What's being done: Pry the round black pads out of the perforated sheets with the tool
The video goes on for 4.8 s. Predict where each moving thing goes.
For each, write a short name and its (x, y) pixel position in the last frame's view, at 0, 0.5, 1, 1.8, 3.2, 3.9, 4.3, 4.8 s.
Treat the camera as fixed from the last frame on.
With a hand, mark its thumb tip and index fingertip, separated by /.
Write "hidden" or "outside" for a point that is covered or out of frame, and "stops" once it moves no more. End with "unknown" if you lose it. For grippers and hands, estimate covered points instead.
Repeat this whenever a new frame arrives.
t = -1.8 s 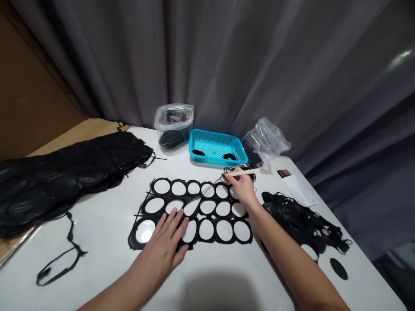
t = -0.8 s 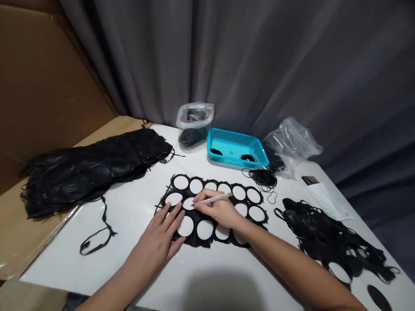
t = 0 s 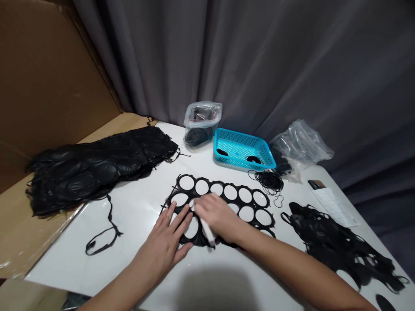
white craft knife: (205, 226) (199, 187) (194, 196) (216, 159) (220, 177) (208, 227) (208, 236) (245, 197)
small bunch of thin black rubber rings: hidden hidden hidden (207, 156) (201, 184) (189, 228) (205, 218) (223, 205)
left hand: (190, 238)/(194, 215) (184, 237)/(183, 212) (182, 236)/(182, 214) (182, 236)/(181, 214) (168, 258)/(172, 241) (183, 265)/(192, 243) (182, 265)/(190, 245) (207, 263)/(214, 242)
right hand: (201, 205)/(198, 206) (186, 194)/(190, 198) (180, 204)/(182, 209) (204, 163)/(203, 169) (201, 178)/(207, 184) (192, 235)/(199, 242) (200, 220)/(198, 223) (229, 200)/(233, 205)

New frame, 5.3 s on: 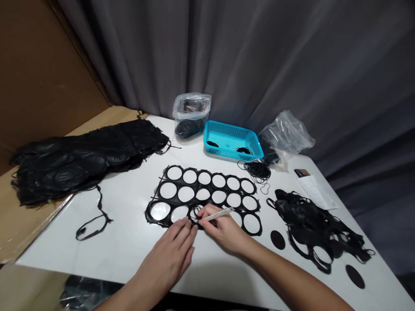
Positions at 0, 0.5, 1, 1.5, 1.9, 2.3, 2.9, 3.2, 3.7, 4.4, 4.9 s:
white craft knife: (217, 215) (239, 189) (254, 188) (236, 215) (231, 226) (256, 197) (282, 190) (275, 163) (290, 179) (292, 224) (280, 234)
small bunch of thin black rubber rings: (198, 211) (219, 184) (236, 193) (222, 205) (221, 206) (237, 186) (264, 187) (255, 169) hidden hidden hidden
left hand: (193, 247)/(201, 228) (192, 245)/(199, 229) (208, 246)/(218, 233) (210, 243)/(216, 227) (209, 242)/(216, 226) (210, 241)/(217, 227) (220, 245)/(232, 234) (226, 255)/(248, 241) (233, 238)/(247, 226) (243, 235)/(258, 227) (239, 238)/(254, 230)
right hand: (202, 219)/(207, 226) (225, 186)/(225, 194) (240, 188)/(244, 193) (219, 217)/(223, 225) (217, 224)/(218, 230) (243, 191)/(239, 196) (270, 186)/(271, 190) (256, 167)/(262, 171) (272, 180)/(271, 184) (269, 218)/(270, 224) (265, 227)/(266, 231)

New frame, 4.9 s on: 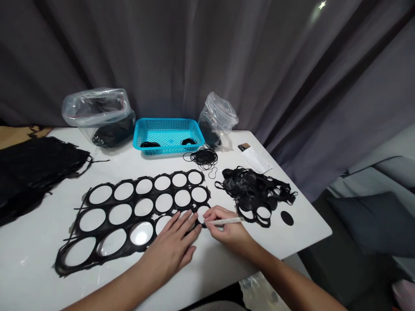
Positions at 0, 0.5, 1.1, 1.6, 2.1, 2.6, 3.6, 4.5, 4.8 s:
white craft knife: (223, 222) (231, 197) (214, 193) (210, 214) (226, 158) (208, 178) (214, 168) (209, 183) (206, 187)
thin black rubber ring: hidden hidden hidden (199, 198) (210, 170) (195, 178) (199, 171) (195, 177) (194, 175)
left hand: (191, 243)/(204, 228) (188, 244)/(202, 228) (198, 237)/(203, 216) (194, 238)/(203, 217) (193, 235)/(203, 213) (195, 219)/(198, 200) stops
right hand: (210, 222)/(211, 226) (227, 193)/(223, 191) (202, 199)/(201, 202) (200, 210)/(197, 211) (214, 161)/(217, 166) (198, 183)/(198, 186) (201, 173)/(203, 177) (198, 184)/(197, 187) (202, 181)/(198, 180)

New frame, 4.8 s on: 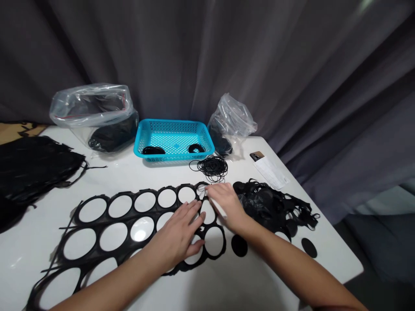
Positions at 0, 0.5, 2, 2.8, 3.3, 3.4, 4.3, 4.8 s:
white craft knife: (216, 204) (256, 152) (202, 196) (199, 194) (209, 195) (205, 214) (201, 243) (246, 177)
thin black rubber ring: (202, 189) (237, 154) hidden hidden hidden hidden hidden hidden
thin black rubber loops: hidden hidden hidden hidden hidden (191, 212) (189, 219) (222, 189)
left hand: (200, 240)/(206, 215) (197, 242)/(206, 216) (177, 230)/(184, 209) (176, 232)/(186, 213) (174, 254)/(184, 236) (175, 262)/(185, 240) (174, 260)/(186, 236) (172, 264)/(184, 239)
right hand: (212, 196)/(207, 195) (239, 153)/(243, 157) (187, 204)/(189, 206) (200, 186)/(194, 187) (195, 204)/(203, 205) (189, 222)/(196, 224) (191, 241)/(188, 247) (224, 179)/(228, 183)

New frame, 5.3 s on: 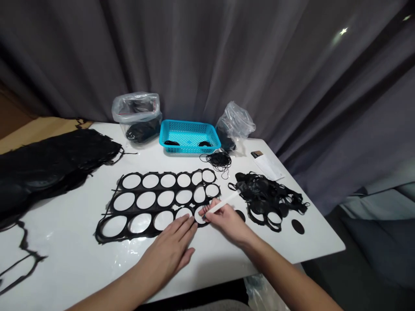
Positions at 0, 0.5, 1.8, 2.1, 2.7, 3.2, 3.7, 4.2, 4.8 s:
white craft knife: (221, 204) (217, 220) (201, 218) (200, 223) (199, 235) (227, 178) (210, 196) (199, 170) (157, 157)
thin black rubber loops: (206, 211) (206, 213) (190, 216) (188, 216) (187, 216) (210, 178) (195, 206) (181, 188) (161, 182)
left hand: (191, 245)/(200, 227) (188, 244)/(200, 229) (172, 251)/(181, 234) (172, 250)/(181, 233) (172, 251)/(181, 234) (171, 252)/(181, 236) (175, 238)/(189, 228) (190, 240)/(205, 233) (190, 241)/(204, 231)
right hand: (206, 212)/(212, 213) (203, 223)/(204, 228) (185, 227)/(191, 231) (185, 228)/(189, 234) (185, 233)/(185, 239) (214, 178)/(217, 183) (200, 207)/(205, 205) (185, 182)/(192, 181) (148, 180)/(157, 172)

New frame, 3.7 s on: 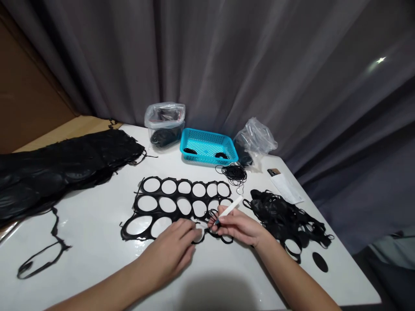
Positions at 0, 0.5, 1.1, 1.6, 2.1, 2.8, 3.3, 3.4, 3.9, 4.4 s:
white craft knife: (229, 210) (222, 182) (182, 163) (165, 164) (201, 156) (209, 175) (213, 176) (214, 175) (214, 175) (245, 199)
thin black rubber loops: (213, 218) (204, 198) (183, 188) (182, 184) (183, 180) (195, 200) (193, 200) (193, 200) (192, 201) (219, 204)
left hand: (191, 248)/(205, 240) (204, 253)/(220, 248) (204, 254)/(219, 245) (202, 254)/(219, 245) (191, 214)/(186, 211) (189, 206)/(182, 199) (184, 202)/(178, 195) (184, 202)/(178, 195) (184, 202)/(179, 196) (209, 192)/(208, 185)
right hand: (219, 219)/(222, 218) (209, 192)/(213, 192) (172, 184)/(180, 177) (172, 191)/(174, 181) (177, 163)/(186, 165) (191, 174)/(196, 180) (192, 176)/(198, 183) (193, 175)/(200, 183) (193, 175)/(200, 182) (227, 198)/(230, 204)

